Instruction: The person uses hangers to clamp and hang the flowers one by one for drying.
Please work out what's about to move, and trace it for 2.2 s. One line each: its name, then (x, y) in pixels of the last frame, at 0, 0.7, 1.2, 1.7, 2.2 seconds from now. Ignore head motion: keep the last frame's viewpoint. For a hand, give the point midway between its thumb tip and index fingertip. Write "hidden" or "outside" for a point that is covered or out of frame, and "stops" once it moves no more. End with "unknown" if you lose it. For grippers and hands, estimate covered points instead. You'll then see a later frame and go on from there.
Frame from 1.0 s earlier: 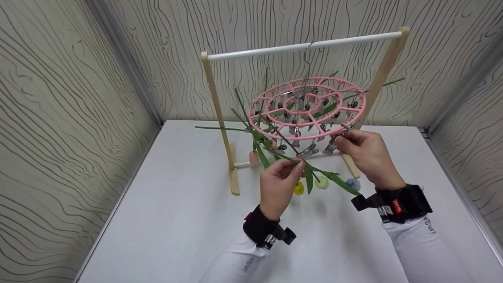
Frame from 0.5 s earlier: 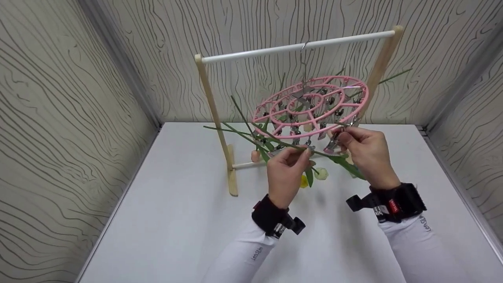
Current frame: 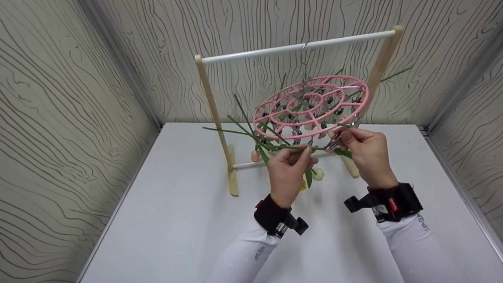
left hand: (317, 156) (315, 156) (315, 156) (312, 158) (309, 163)

